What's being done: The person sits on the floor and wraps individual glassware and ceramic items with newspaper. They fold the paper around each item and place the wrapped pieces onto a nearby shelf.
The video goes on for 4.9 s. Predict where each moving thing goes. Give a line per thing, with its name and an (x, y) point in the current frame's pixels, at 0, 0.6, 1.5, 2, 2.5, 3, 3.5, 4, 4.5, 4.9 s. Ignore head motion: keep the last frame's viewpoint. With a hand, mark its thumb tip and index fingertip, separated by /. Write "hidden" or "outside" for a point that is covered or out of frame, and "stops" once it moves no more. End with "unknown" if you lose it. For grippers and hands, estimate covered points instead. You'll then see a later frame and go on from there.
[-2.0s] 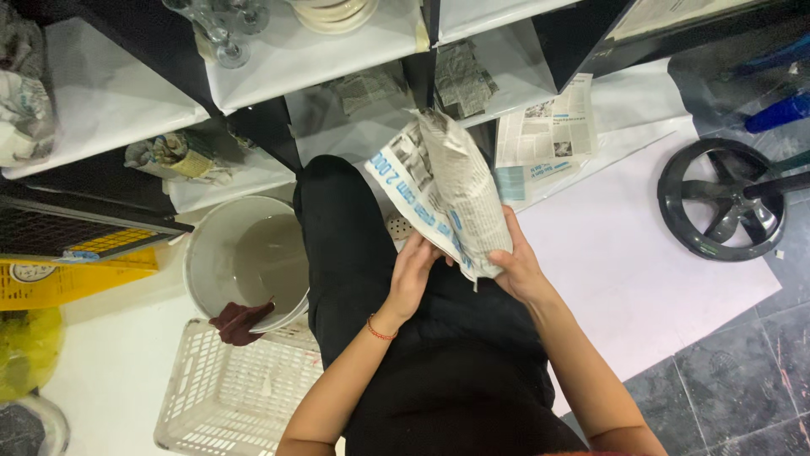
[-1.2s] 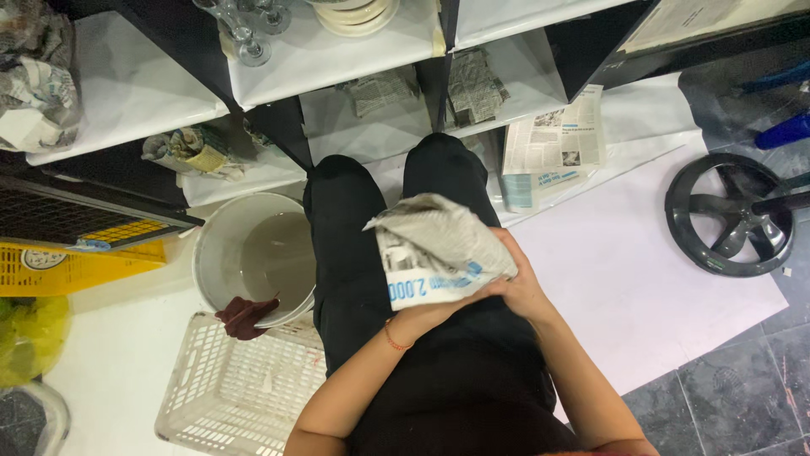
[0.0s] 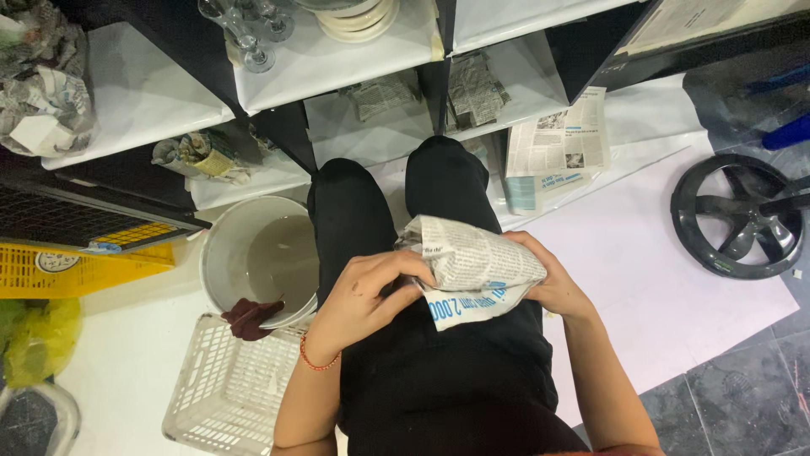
newspaper-wrapped glass with blue print: (473, 269) (500, 268) (485, 255) (496, 253) (464, 247) (340, 231) (265, 201) (231, 174) (268, 168) (271, 166)
left hand: (424, 287)/(426, 272) (460, 282)/(464, 270) (459, 263)/(430, 197) (476, 272)/(467, 251) (446, 266)/(433, 208) (349, 220)/(345, 206) (284, 213)/(276, 200) (260, 173)/(223, 174) (293, 174)/(260, 164) (296, 176)/(260, 162)
right hand: (504, 295)/(495, 242) (504, 298)/(498, 245) (500, 286)/(487, 240) (498, 280)/(495, 237) (483, 273)/(478, 239) (358, 258)/(363, 223) (287, 221)/(288, 188) (298, 212)/(292, 189) stops

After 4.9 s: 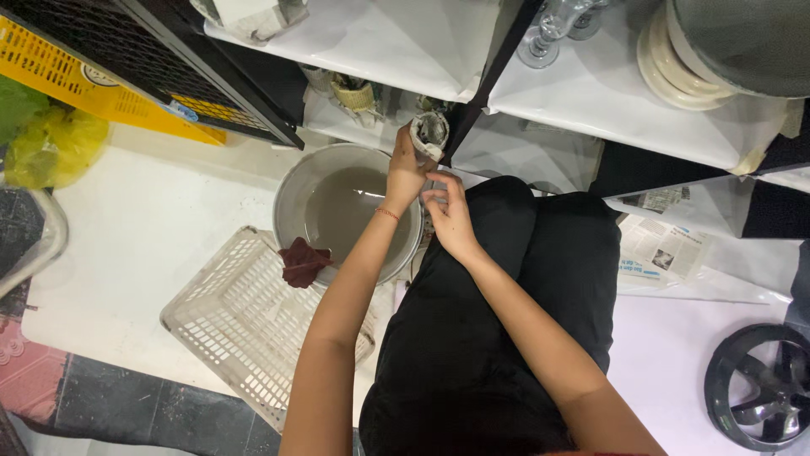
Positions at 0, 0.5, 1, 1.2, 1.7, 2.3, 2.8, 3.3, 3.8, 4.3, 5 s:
newspaper-wrapped glass with blue print: (428, 137) (434, 133) (435, 132) (435, 134) (432, 132) (329, 126) (318, 93) (316, 90) (325, 94) stops
left hand: (439, 156)/(415, 120) (434, 158)/(417, 114) (435, 157)/(419, 114) (438, 157)/(421, 113) (433, 159)/(415, 118) (355, 137)/(315, 125) (340, 100)/(305, 93) (336, 103)/(301, 97) (398, 131)/(339, 126) (703, 313)/(712, 313) outside
right hand: (428, 198)/(429, 178) (427, 201)/(425, 177) (425, 205)/(422, 180) (427, 207)/(426, 181) (430, 203)/(430, 178) (430, 201)/(430, 176) (428, 202)/(428, 177) (428, 201)/(428, 177) (449, 196)/(451, 168) (698, 293)/(707, 273) unknown

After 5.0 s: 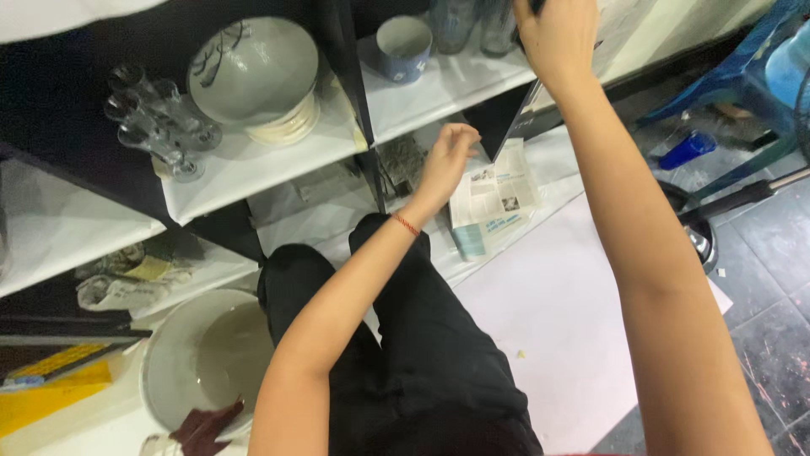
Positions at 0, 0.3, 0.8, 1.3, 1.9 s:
small crumpled newspaper piece: (402, 162) (402, 162) (401, 150) (409, 145) (403, 152)
small clear glass: hidden (447, 141) (414, 156) hidden hidden
left hand: (463, 138)/(469, 138) (421, 164)/(417, 148) (398, 167)/(388, 145) (406, 164)/(390, 146) (399, 172)/(392, 161)

